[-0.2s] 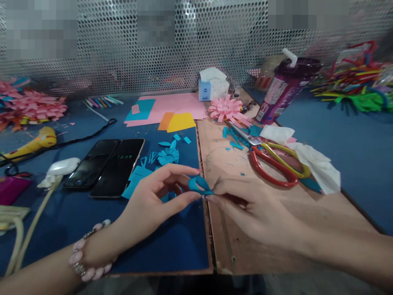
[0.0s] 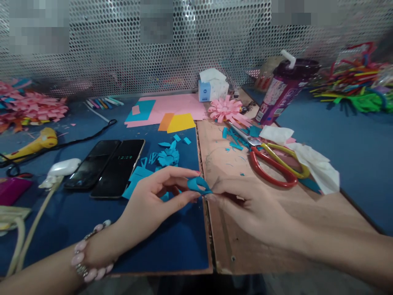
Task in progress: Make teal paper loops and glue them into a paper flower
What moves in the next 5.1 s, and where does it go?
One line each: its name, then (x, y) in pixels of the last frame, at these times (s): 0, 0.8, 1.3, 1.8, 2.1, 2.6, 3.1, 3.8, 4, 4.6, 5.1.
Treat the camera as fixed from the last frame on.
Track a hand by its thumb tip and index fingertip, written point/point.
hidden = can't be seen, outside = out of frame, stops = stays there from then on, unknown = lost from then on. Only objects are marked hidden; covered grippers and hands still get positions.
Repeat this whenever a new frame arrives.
teal paper loop: (198, 185) (201, 189) (199, 208) (202, 213) (198, 214) (124, 180) (117, 214) (123, 212) (128, 210) stops
teal paper strip: hidden hidden hidden hidden hidden hidden hidden hidden (164, 195) (159, 230) (105, 156)
left hand: (198, 194)/(199, 176) (194, 197)/(198, 177) (194, 212)/(197, 186) (196, 220)/(202, 183) (188, 219)/(200, 192) (108, 194)/(110, 171) (106, 221)/(119, 202) (107, 219)/(120, 205) (113, 214)/(125, 195) (145, 246)/(164, 238) (94, 166)/(108, 152)
right hand: (209, 194)/(212, 206) (208, 200)/(220, 213) (219, 208)/(217, 218) (224, 213)/(221, 225) (225, 212)/(212, 211) (209, 191)/(201, 181) (151, 189)/(156, 190) (161, 184)/(161, 178) (179, 195)/(166, 188) (170, 252)/(158, 257) (153, 228)/(139, 205)

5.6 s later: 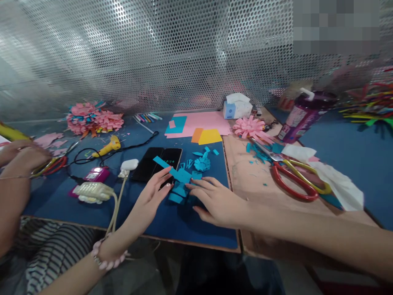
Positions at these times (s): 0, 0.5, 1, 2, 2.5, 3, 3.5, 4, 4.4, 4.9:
teal paper strip: (168, 168) (165, 166) (171, 148) (177, 157) stops
left hand: (168, 182)/(171, 168) (169, 186)/(170, 168) (175, 163)/(176, 148) (178, 170)/(179, 158) stops
right hand: (195, 208)/(191, 197) (202, 217)/(191, 202) (204, 205)/(195, 189) (201, 201)/(192, 195) (202, 201)/(193, 194) (200, 212)/(194, 207) (199, 212)/(194, 207) (199, 213)/(192, 208) (193, 230)/(185, 221) (190, 225)/(180, 217)

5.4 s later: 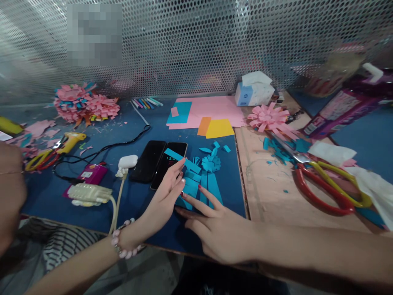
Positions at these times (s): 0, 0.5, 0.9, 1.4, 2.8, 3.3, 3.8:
teal paper strip: (183, 161) (181, 159) (181, 157) (181, 157) hidden hidden (86, 113)
left hand: (184, 178)/(185, 160) (181, 175)/(182, 158) (176, 170)/(181, 156) (176, 171)/(181, 156) unknown
right hand: (199, 238)/(186, 226) (212, 198)/(205, 193) (207, 194)/(202, 190) (208, 194)/(202, 190) (212, 203)/(203, 205) stops

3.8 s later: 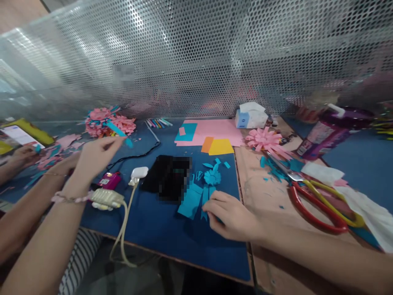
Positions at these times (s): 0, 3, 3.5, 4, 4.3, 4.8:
teal paper strip: (119, 133) hidden (134, 117) (179, 110) (207, 134) (175, 129)
yellow hot glue gun: hidden hidden (148, 122) hidden (267, 144) (285, 158)

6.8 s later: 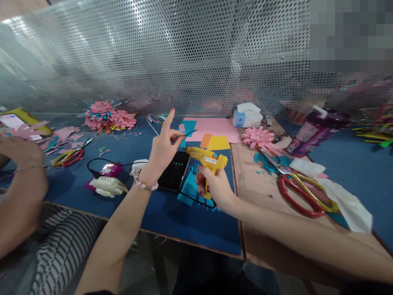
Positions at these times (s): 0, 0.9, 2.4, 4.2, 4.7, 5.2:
teal paper strip: (187, 134) (187, 134) (185, 133) (184, 127) (231, 181) (233, 197)
yellow hot glue gun: (208, 161) (208, 162) (210, 161) (133, 140) stops
left hand: (185, 138)/(175, 110) (184, 138)/(174, 110) (182, 137)/(170, 109) (189, 132)/(185, 134) (233, 185)/(230, 183) (230, 193)/(230, 192)

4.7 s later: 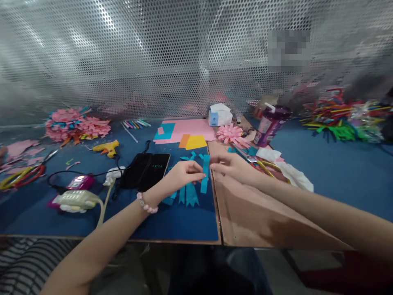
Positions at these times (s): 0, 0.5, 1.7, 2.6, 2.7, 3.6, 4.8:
teal paper strip: (205, 174) (209, 189) (208, 195) (208, 195) (208, 194) (208, 194) (208, 190)
left hand: (207, 177)/(205, 176) (207, 186)/(207, 185) (207, 187)/(213, 187) (206, 187)/(212, 186) (204, 186)/(213, 186) (208, 192)/(213, 187) (204, 180)/(209, 169)
right hand: (210, 162)/(209, 163) (216, 179)/(209, 178) (221, 206)/(211, 202) (220, 207)/(213, 203) (219, 207)/(213, 203) (221, 209)/(213, 204) (219, 184)/(209, 180)

